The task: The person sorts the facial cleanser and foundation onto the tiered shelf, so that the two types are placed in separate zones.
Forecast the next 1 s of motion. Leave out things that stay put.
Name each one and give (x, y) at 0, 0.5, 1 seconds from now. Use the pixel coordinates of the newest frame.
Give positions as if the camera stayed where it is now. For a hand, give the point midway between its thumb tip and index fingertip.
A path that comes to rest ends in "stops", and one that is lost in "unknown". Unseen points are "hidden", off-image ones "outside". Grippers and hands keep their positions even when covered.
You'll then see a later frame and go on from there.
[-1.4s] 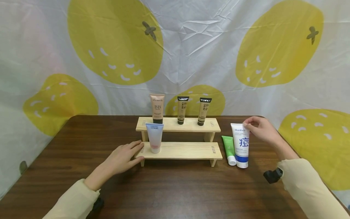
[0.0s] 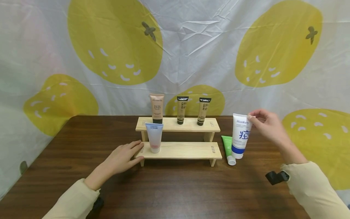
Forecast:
white and blue facial cleanser tube: (241, 136) (233, 136) hidden

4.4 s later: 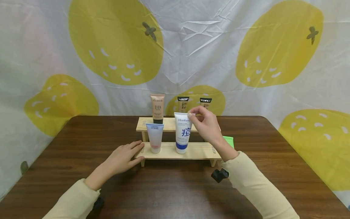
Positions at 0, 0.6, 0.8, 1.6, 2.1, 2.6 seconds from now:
right hand: (190, 114) (190, 117) (190, 117) (213, 115) (227, 118) (234, 123)

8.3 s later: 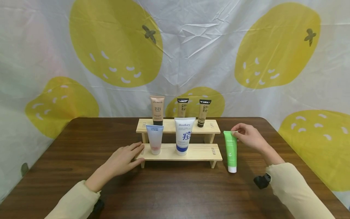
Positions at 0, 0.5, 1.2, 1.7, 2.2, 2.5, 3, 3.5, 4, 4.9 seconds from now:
green tube with white cap: (231, 151) (231, 147) (231, 139) (231, 135) (229, 134) (225, 134) (217, 136) (209, 135) (206, 135) (205, 137)
right hand: (231, 131) (232, 129) (235, 122) (236, 118) (235, 117) (231, 117) (223, 118) (215, 118) (212, 119) (211, 122)

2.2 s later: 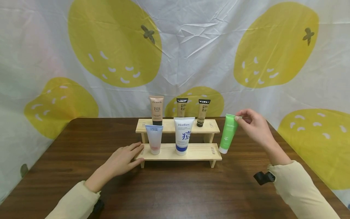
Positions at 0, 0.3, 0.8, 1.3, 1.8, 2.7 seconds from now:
green tube with white cap: (228, 134) (225, 134) (217, 135) (208, 135) (205, 134) (205, 137)
right hand: (234, 116) (230, 117) (222, 118) (214, 118) (211, 119) (210, 122)

